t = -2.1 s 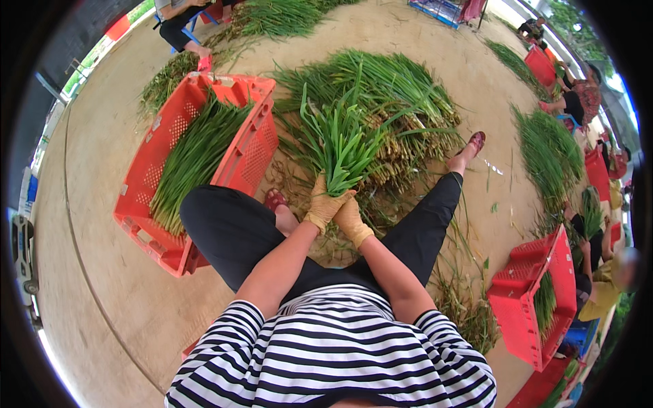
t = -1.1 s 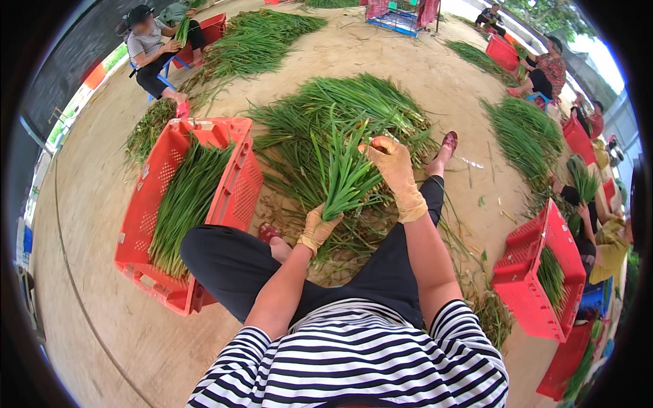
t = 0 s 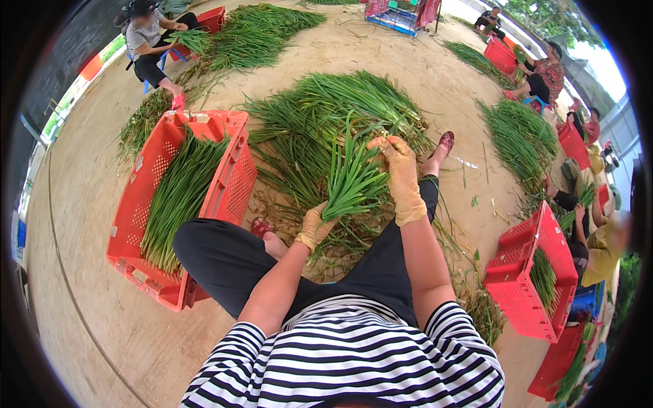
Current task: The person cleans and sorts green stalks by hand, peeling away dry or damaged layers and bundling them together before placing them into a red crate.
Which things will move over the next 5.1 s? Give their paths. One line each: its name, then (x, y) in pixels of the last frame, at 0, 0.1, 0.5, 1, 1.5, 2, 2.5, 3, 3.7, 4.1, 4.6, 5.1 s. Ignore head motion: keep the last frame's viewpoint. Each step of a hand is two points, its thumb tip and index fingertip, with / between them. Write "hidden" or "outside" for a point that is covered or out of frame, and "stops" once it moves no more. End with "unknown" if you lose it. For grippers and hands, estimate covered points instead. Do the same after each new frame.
bunch of green stalks: (345, 189) (346, 190) (347, 192) (343, 192) (343, 192) (335, 183) stops
left hand: (337, 212)/(339, 201) (338, 213)/(342, 203) (336, 212)/(340, 204) (339, 217)/(339, 205) (338, 217)/(338, 203) (334, 208)/(333, 195) (330, 205)/(329, 194) (330, 203)/(329, 195) (333, 207)/(330, 196) (333, 206)/(331, 197) (333, 207)/(330, 195) (332, 206)/(328, 193)
right hand: (380, 141)/(376, 145) (382, 142)/(379, 148) (365, 150)/(370, 156) (366, 149)/(367, 152) (378, 148)/(375, 146) (420, 158)/(410, 158) (365, 155)/(363, 151) (405, 171)/(396, 169) (345, 188)/(346, 170) (346, 188)/(345, 175) (361, 179)/(351, 185) (342, 191)/(346, 183)

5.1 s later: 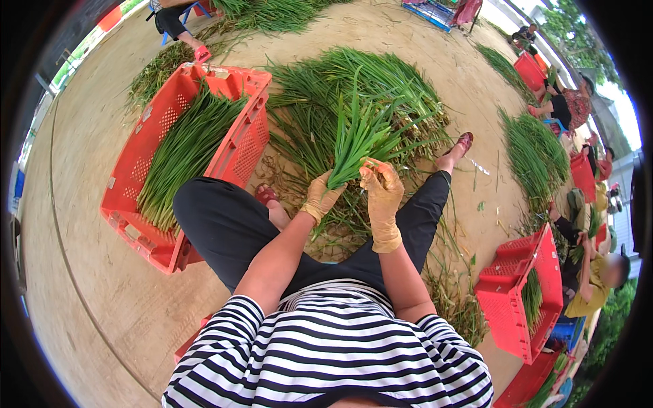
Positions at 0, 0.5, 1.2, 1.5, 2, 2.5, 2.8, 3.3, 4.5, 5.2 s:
bunch of green stalks: (349, 159) (353, 164) (325, 141) (331, 145) (332, 147) (346, 154) (352, 159) (355, 163) (364, 166) (365, 168)
left hand: (344, 184)/(342, 170) (348, 188)/(343, 173) (334, 164)/(326, 154) (344, 173)/(332, 158) (345, 176)/(348, 164) (351, 188)/(353, 181) (352, 193)/(354, 184) (352, 195)/(355, 185) (359, 200)/(360, 191) (359, 199)/(358, 193)
right hand: (363, 171)/(368, 164) (362, 165)/(368, 152) (340, 215)/(358, 174) (318, 198)/(319, 187) (339, 204)/(341, 184) (418, 131)/(416, 128) (410, 130)/(413, 123) (430, 133)/(420, 134) (445, 135)/(438, 127) (400, 145)/(406, 148)

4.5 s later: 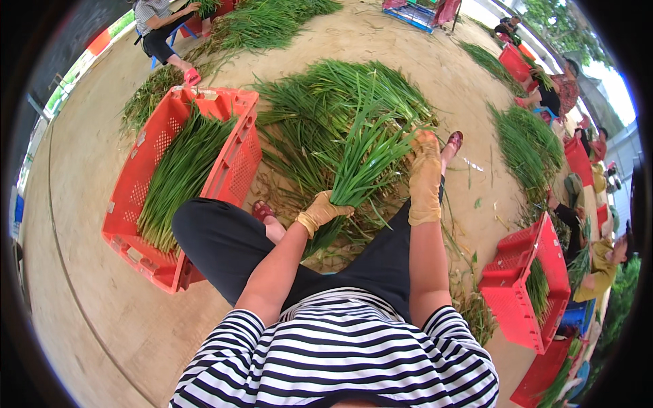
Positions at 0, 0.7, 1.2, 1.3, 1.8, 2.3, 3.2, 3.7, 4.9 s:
bunch of green stalks: (355, 175) (355, 177) (356, 179) (357, 179) (354, 180) (351, 178) (356, 182) (365, 183) (370, 183)
right hand: (430, 137)/(423, 130) (386, 151)/(392, 154) (396, 141)/(403, 132) (402, 134)/(406, 124) (405, 133)/(403, 128) (438, 138)/(439, 127) (428, 137)/(427, 132) (391, 139)/(398, 138) (404, 141)/(403, 142)

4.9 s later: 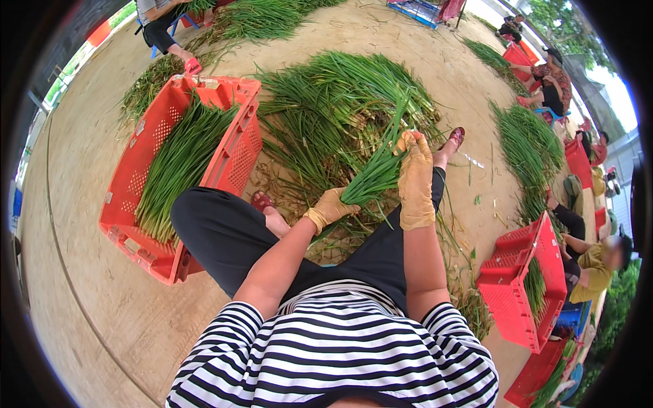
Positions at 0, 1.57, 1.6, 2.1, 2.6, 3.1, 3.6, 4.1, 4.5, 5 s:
bunch of green stalks: (372, 175) (368, 188) (367, 187) (373, 182) (320, 154) (287, 160) (286, 139) (254, 146) stops
left hand: (359, 208)/(359, 196) (360, 209)/(358, 195) (360, 210)/(359, 196) (361, 210)/(359, 197) (334, 171)/(327, 169) (282, 141)/(285, 133) (265, 109)/(271, 87) (226, 117)/(229, 109) (224, 122)/(226, 113) (217, 123)/(219, 116)
right hand: (409, 135)/(407, 135) (355, 158)/(363, 136) (351, 159)/(360, 140) (367, 153)/(371, 149) (434, 153)/(439, 147) (359, 197)/(357, 175) (352, 169)/(350, 179) (364, 178)/(360, 176) (330, 172)/(336, 165) (391, 159)/(383, 163)

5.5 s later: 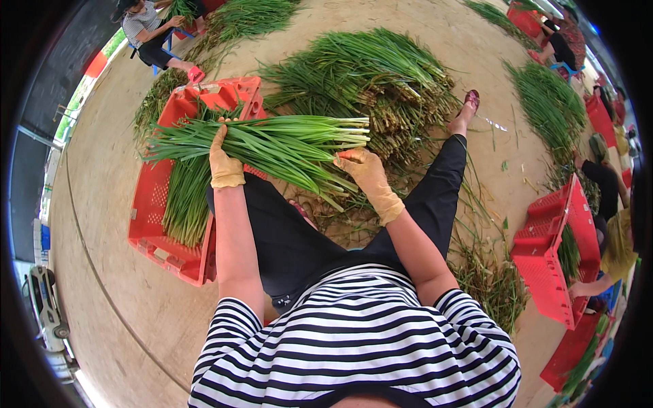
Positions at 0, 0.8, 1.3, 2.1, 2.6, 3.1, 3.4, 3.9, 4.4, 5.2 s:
bunch of green stalks: (263, 145) (261, 145) (260, 143) (262, 138) (257, 141) (253, 145) (253, 141) (253, 143) (246, 141) (256, 141)
left hand: (223, 127)/(223, 118) (224, 127)/(223, 118) (217, 131)/(216, 123) (210, 132)/(213, 124) (212, 131)/(214, 124) (213, 132)/(211, 125) (215, 130)/(214, 122) (217, 128)/(216, 119) (203, 136)/(202, 127) (213, 131)/(213, 122)
right hand: (336, 161)/(340, 156) (338, 147)/(347, 143) (403, 141)/(396, 143) (357, 167)/(354, 168) (318, 172)/(321, 166) (339, 165)/(336, 162) (317, 178)/(319, 171) (316, 162)/(318, 164) (362, 207)/(360, 201) (327, 128)/(336, 128)

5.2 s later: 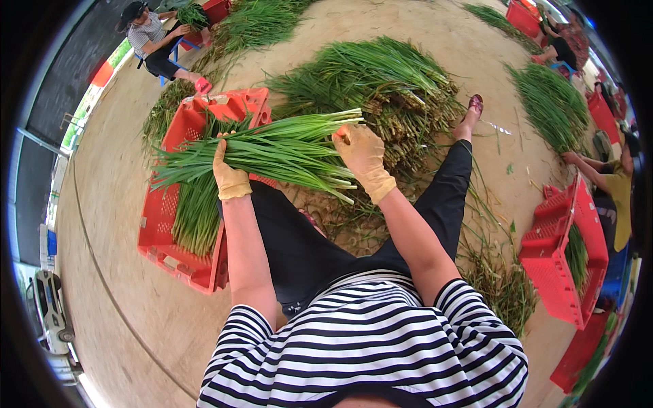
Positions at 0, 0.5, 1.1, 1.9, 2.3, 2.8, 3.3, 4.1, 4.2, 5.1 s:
bunch of green stalks: (265, 152) (267, 152) (267, 152) (267, 155) (266, 154) (266, 155) (266, 157) (270, 129) (295, 121) (381, 122)
left hand: (222, 142)/(222, 134) (222, 142)/(223, 133) (221, 143)/(221, 134) (222, 142)/(222, 131) (224, 139)/(223, 130) (222, 140)/(219, 128) (221, 142)/(219, 129) (287, 124)/(285, 118) (320, 120)/(313, 114) (355, 108)/(352, 108)
right hand: (334, 138)/(343, 138) (336, 138)/(352, 133) (401, 121)/(396, 121) (383, 121)/(380, 120) (375, 132)/(371, 131) (365, 140)/(357, 141) (360, 145)/(354, 146) (351, 177)/(364, 136) (325, 182)/(345, 134) (364, 160)/(362, 144)

